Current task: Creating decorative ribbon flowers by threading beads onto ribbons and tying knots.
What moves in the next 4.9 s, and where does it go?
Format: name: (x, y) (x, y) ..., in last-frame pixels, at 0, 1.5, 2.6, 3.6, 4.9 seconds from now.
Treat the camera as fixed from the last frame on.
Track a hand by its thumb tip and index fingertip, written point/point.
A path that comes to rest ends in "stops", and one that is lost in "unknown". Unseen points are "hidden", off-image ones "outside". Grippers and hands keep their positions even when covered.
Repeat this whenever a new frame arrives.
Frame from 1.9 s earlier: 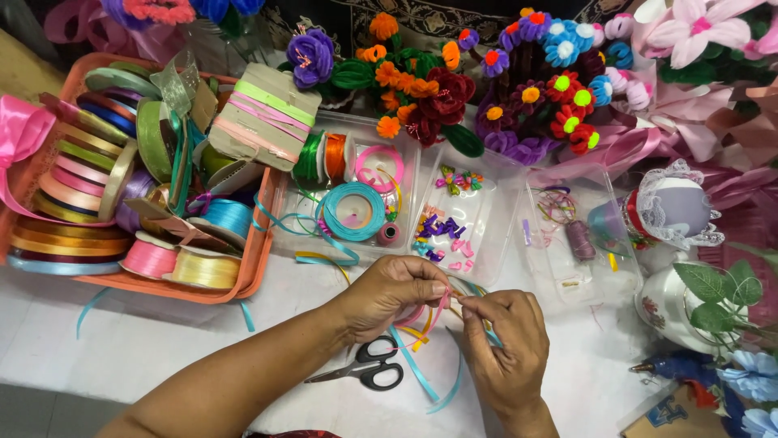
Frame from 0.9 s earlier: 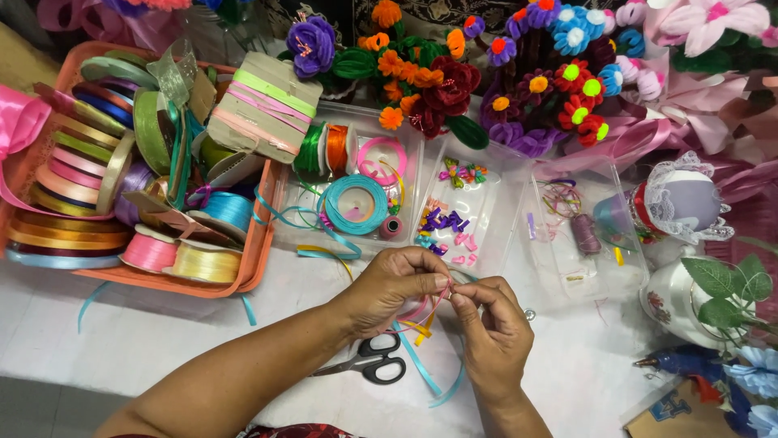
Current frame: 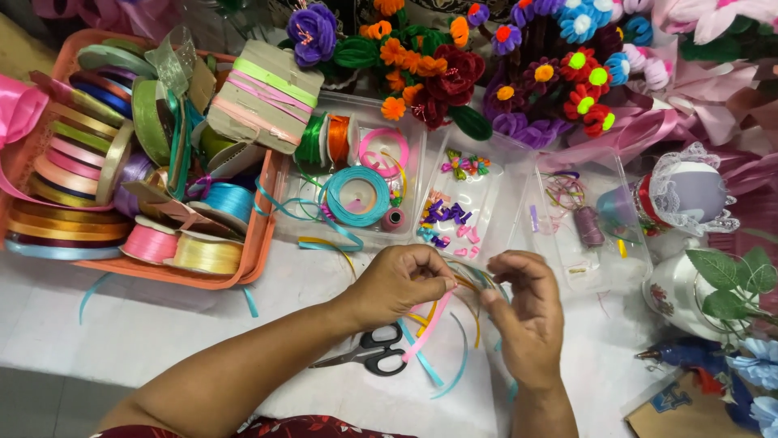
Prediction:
narrow pink ribbon piece: (438, 309) (418, 300) (434, 320) (462, 295) (458, 292)
left hand: (455, 283)/(450, 284) (433, 270)/(434, 271) (449, 296)/(452, 297) (460, 299)/(463, 298) (452, 296)/(459, 295)
right hand: (485, 293)/(502, 261) (639, 356)/(637, 369) (459, 300)/(464, 302) (469, 296)/(472, 303) (463, 296)/(468, 294)

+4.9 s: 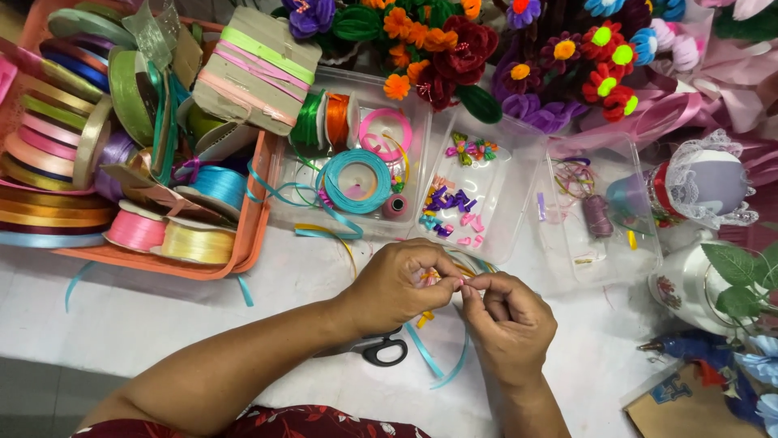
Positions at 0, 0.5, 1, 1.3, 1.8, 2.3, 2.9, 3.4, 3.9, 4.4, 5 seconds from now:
narrow pink ribbon piece: (461, 282) (462, 285) (465, 282) (466, 284) (465, 283) (462, 282) (461, 290) (423, 285) (444, 270) (443, 272) (437, 275)
left hand: (454, 287)/(462, 285) (457, 290)/(467, 288) (460, 287)/(469, 284) (463, 290)/(470, 287) (465, 282)/(468, 283) (463, 277)/(464, 281) (463, 282)/(465, 285) (452, 262)/(449, 263) stops
right hand: (466, 287)/(470, 285) (468, 287)/(476, 287) (472, 284)/(475, 293) (469, 285)/(476, 292) (477, 284)/(473, 288) (470, 287)/(474, 288) (469, 288)/(471, 294) (485, 286)/(478, 277) (466, 283)/(465, 274) stops

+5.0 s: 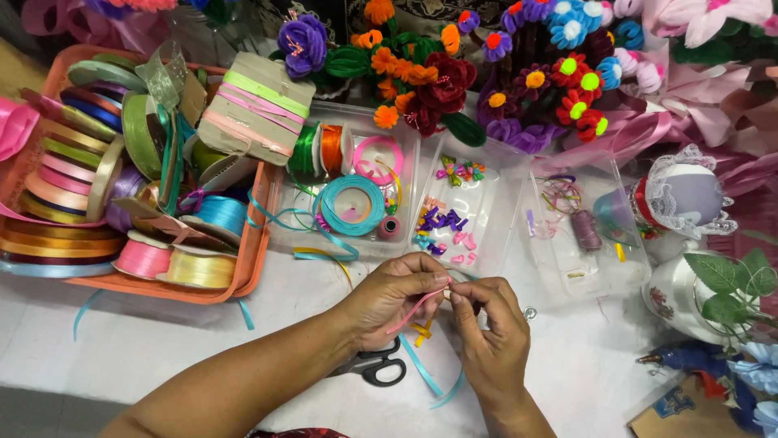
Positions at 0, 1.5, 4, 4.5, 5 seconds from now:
narrow pink ribbon piece: (433, 293) (430, 306) hidden (457, 299) (459, 302)
left hand: (447, 280)/(443, 281) (451, 285)/(444, 286) (449, 287)/(447, 289) (454, 295)/(452, 298) (459, 299)/(459, 303)
right hand: (459, 294)/(455, 289) (454, 294)/(472, 286) (703, 381)/(718, 415) (468, 299)/(468, 299) (466, 300)/(470, 303)

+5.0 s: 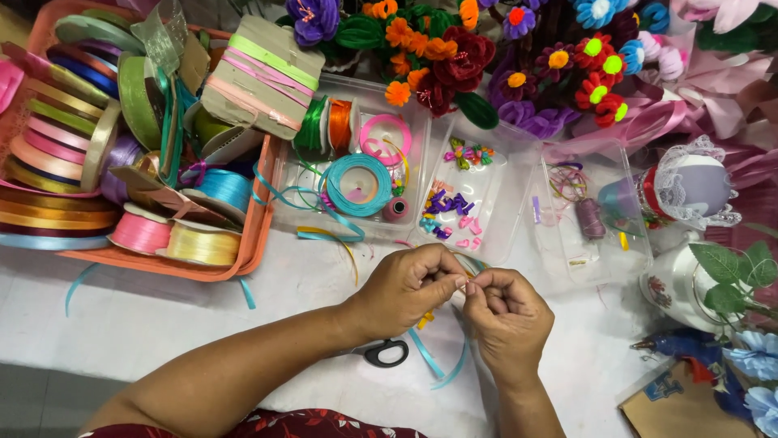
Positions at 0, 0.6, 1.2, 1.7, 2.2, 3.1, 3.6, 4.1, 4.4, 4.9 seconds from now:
narrow pink ribbon piece: (463, 285) (465, 284) (436, 306) (463, 283) (463, 294) (470, 285) (469, 284) (467, 283) (466, 283) (461, 291)

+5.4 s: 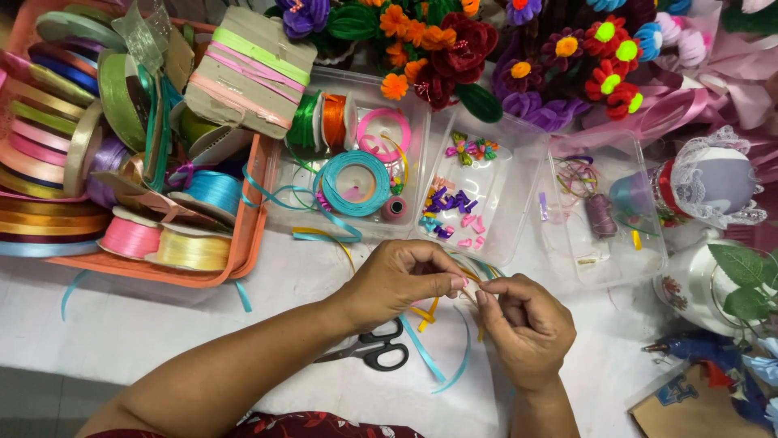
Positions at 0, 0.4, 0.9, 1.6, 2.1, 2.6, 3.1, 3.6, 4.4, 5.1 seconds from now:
narrow pink ribbon piece: (459, 283) (461, 282) (464, 286) (444, 285) (443, 285) (444, 287) (441, 289) (438, 295) (438, 289) (436, 284)
sewing needle with thread: hidden hidden hidden (468, 274) (460, 282) (460, 282) (457, 282) (456, 286) (457, 280) (454, 276)
left hand: (464, 285)/(464, 281) (465, 284)/(466, 282) (466, 293)/(464, 288) (454, 268)/(454, 271) (452, 266)/(447, 272) (454, 269)/(447, 275) (454, 273)/(450, 273) (454, 282)/(447, 282) (452, 272)/(449, 273) (450, 267)/(446, 266)
right hand: (481, 291)/(485, 287) (467, 287)/(471, 286) (465, 287)/(471, 291) (488, 280)/(482, 275) (473, 282)/(471, 273) (472, 282)/(466, 274) (467, 284)/(461, 280) (465, 283)/(464, 283) (463, 285)/(463, 279) (460, 285)/(458, 279)

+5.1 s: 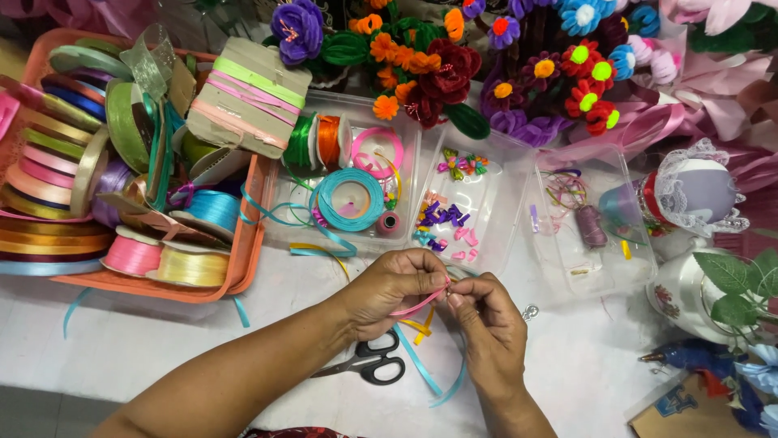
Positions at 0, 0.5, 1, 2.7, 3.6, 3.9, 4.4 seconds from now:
narrow pink ribbon piece: (433, 297) (433, 298) (433, 298) (432, 321) (425, 329) (425, 332) (447, 324)
left hand: (446, 280)/(442, 279) (448, 281)/(443, 279) (446, 278)/(442, 277) (451, 311)/(448, 309) (458, 309)/(453, 311) (455, 311)/(457, 315) (463, 319)/(463, 312)
right hand: (456, 297)/(454, 291) (452, 297)/(451, 293) (452, 298)/(452, 289) (628, 358)/(628, 358) (476, 315)/(470, 308) (463, 316)/(467, 318) (473, 312)/(477, 320)

